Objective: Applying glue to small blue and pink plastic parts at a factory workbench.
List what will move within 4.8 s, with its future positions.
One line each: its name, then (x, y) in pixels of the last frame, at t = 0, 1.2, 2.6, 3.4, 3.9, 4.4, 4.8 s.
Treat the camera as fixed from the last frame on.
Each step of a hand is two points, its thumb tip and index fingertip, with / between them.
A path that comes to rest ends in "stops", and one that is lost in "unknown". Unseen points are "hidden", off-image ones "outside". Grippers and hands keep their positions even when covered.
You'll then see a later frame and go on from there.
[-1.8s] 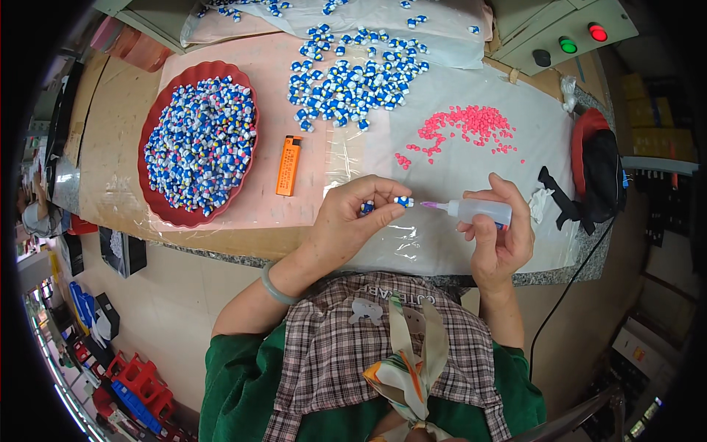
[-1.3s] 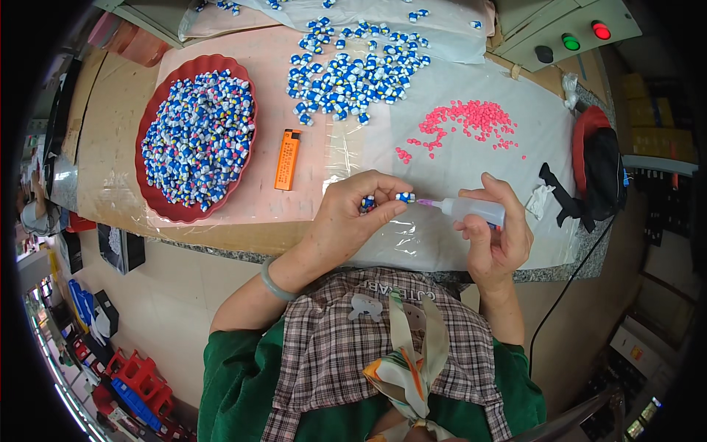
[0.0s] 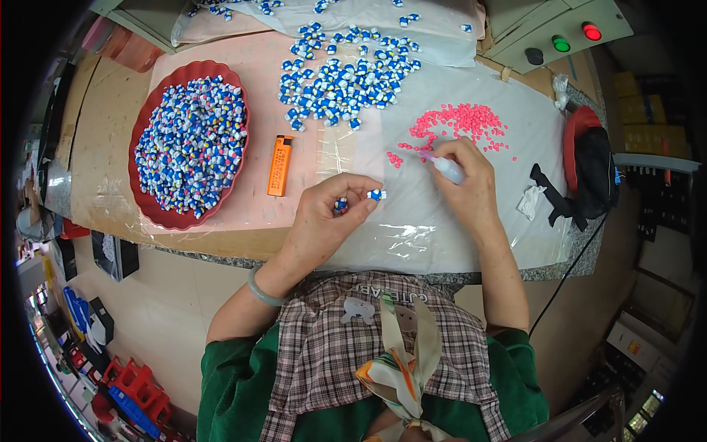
small clear glue bottle with purple nozzle: (446, 168) (449, 191) (450, 193) (448, 195) (448, 199) (472, 199) (464, 210)
small blue and white plastic part: hidden hidden hidden (387, 177) (390, 189) (391, 196) (392, 198)
handful of blue and white plastic parts: (341, 204) (347, 209) (335, 170) (353, 186) (365, 197) (361, 201) (363, 203)
left hand: (369, 205)/(376, 188) (377, 207)/(382, 191) (360, 171)/(367, 158) (380, 181)/(396, 172) (387, 197)/(398, 182) (387, 204)/(398, 188) (384, 206)/(397, 191)
right hand: (439, 168)/(441, 150) (420, 198)/(430, 190) (424, 195)/(430, 190) (422, 197)/(429, 185) (437, 204)/(444, 181) (464, 199)/(479, 167) (467, 210)/(479, 173)

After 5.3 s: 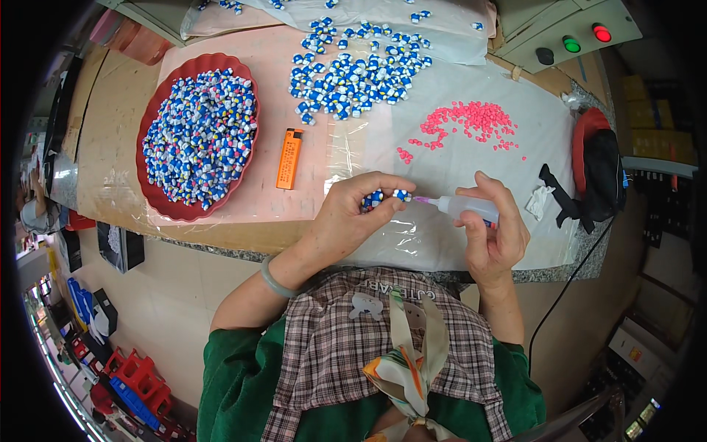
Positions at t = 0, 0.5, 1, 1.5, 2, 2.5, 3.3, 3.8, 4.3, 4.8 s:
small clear glue bottle with purple nozzle: (467, 208) (475, 205) (453, 177) (416, 160) (459, 169) (451, 180) (457, 173) (448, 177) (462, 184) (454, 190)
small blue and white plastic part: (402, 194) (399, 193) (380, 190) (386, 199) (384, 198) (385, 198) (384, 198) (383, 198) (386, 198) (389, 192)
handful of blue and white plastic parts: (372, 199) (369, 197) (349, 196) (358, 205) (357, 204) (358, 205) (358, 204) (357, 205) (358, 205) (361, 201)
left hand: (395, 205)/(408, 188) (392, 201)/(404, 186) (374, 201)/(384, 183) (382, 207)/(392, 191) (381, 208)/(391, 191) (382, 207)/(391, 191) (381, 208)/(391, 191) (382, 207)/(390, 191) (384, 208)/(392, 193) (387, 204)/(394, 187)
right hand: (466, 208)/(481, 172) (473, 203)/(485, 174) (435, 178)/(445, 156) (418, 165)/(414, 149) (448, 168)/(451, 158) (444, 179)/(447, 169) (444, 178)/(450, 166) (442, 180)/(441, 165) (443, 186)/(447, 177) (427, 196)/(432, 187)

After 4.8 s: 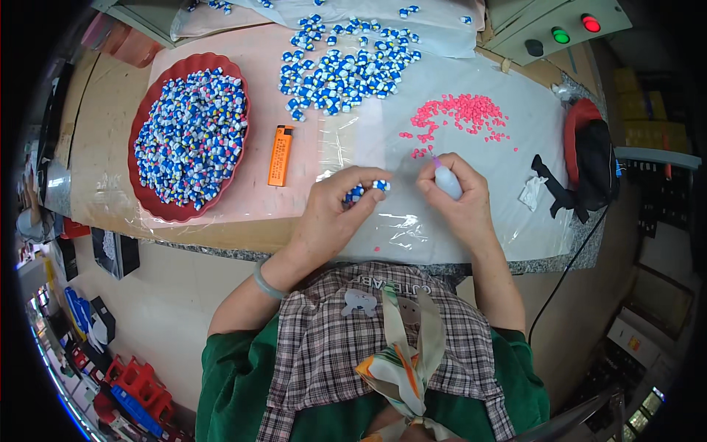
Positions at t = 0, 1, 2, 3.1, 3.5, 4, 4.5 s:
small clear glue bottle with purple nozzle: (446, 181) (380, 259) (439, 205) (460, 187) (446, 185) (450, 183) (418, 183)
small blue and white plastic part: (381, 185) (307, 178) (397, 200) (375, 185) hidden hidden hidden
small blue and white plastic part: hidden hidden hidden hidden hidden (377, 120) (379, 179)
handful of blue and white plastic parts: (353, 194) (281, 195) (368, 207) (360, 197) hidden hidden hidden
left hand: (380, 197)/(386, 180) (306, 188)/(311, 165) (392, 208)/(402, 192) (375, 171)/(391, 169) (373, 94)/(378, 78) (370, 118)/(377, 121) (373, 168)/(389, 180)
right hand: (420, 188)/(424, 179) (382, 261)/(374, 251) (406, 209)/(417, 196) (433, 189)/(441, 184) (421, 188)/(429, 183) (420, 184)/(425, 175) (384, 186)/(386, 165)

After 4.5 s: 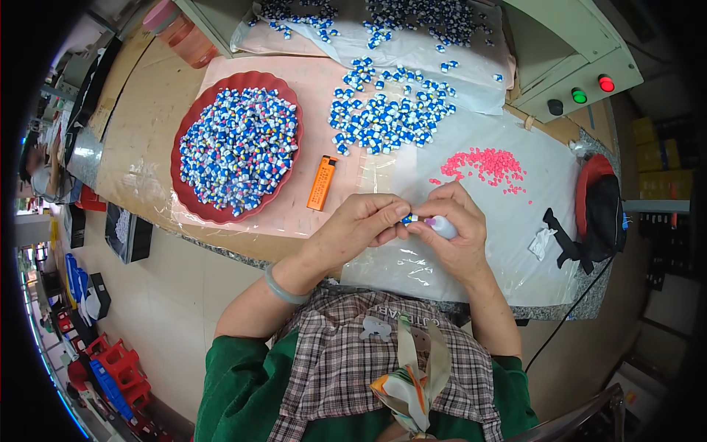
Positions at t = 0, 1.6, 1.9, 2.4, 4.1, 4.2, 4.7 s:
small clear glue bottle with purple nozzle: (442, 227) (475, 243) (471, 245) (482, 244) (483, 212) (483, 213) (470, 227)
small blue and white plastic part: (409, 219) (418, 229) stops
tiny pink plastic piece: hidden hidden hidden hidden (455, 213) (455, 214) (442, 231)
left hand: (406, 208)/(416, 221) (415, 236)/(419, 224) stops
right hand: (412, 226)/(416, 207) (473, 243)/(486, 215) (464, 247)/(482, 220) (470, 246)/(488, 225) (458, 213)/(457, 208) (458, 215)/(457, 211) (445, 233)/(450, 221)

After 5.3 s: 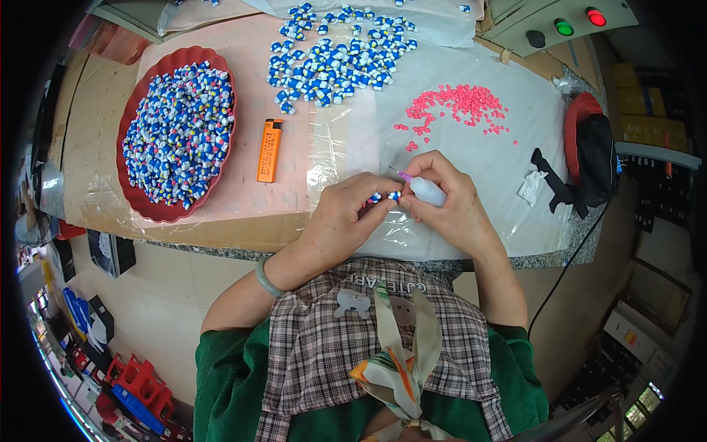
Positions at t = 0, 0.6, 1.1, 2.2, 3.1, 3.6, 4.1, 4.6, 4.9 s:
small clear glue bottle with purple nozzle: (426, 191) (440, 180) (445, 177) (423, 193) (435, 190) (433, 200) (423, 219) (433, 209) (433, 212)
small blue and white plastic part: hidden hidden hidden (398, 176) (401, 179) (399, 184) (393, 192) stops
handful of blue and white plastic parts: (372, 200) (363, 209) hidden (362, 171) (367, 183) stops
left hand: (390, 204)/(395, 189) (379, 185)/(388, 182) (336, 108)/(331, 92) (391, 173)/(400, 166) (398, 186)/(403, 179) (389, 190)/(402, 176) (387, 200)/(404, 185) (397, 197)/(404, 186) (397, 198)/(404, 187)
right hand: (404, 199)/(410, 177) (410, 186)/(418, 165) (418, 181)/(423, 173) (402, 187)/(412, 173) (405, 185)/(410, 172) (403, 191)/(408, 180) (401, 199)/(402, 192) stops

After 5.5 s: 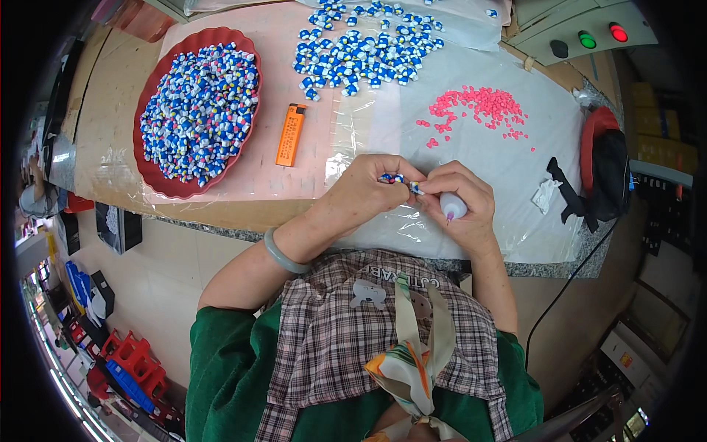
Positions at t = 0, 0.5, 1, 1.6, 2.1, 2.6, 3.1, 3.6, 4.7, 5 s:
small clear glue bottle with purple nozzle: (452, 206) (451, 208) (449, 212) (447, 213) (465, 198) (467, 195) (456, 199) (452, 200) (462, 194) (458, 199)
small blue and white plastic part: (416, 188) (417, 189) (416, 189) (415, 191) (426, 186) (429, 180) (421, 187) stops
handful of blue and white plastic parts: (392, 178) (392, 180) (393, 180) (395, 181) (387, 190) (388, 194) hidden hidden hidden (376, 179)
left hand: (408, 193)/(423, 183) (412, 192)/(422, 185) (411, 195)/(422, 188) (405, 198)/(421, 192) (410, 192)/(418, 180) (407, 196)/(408, 189) (403, 185)/(412, 177) (403, 200)/(406, 193) (396, 197)/(402, 189) (406, 184)/(406, 176)

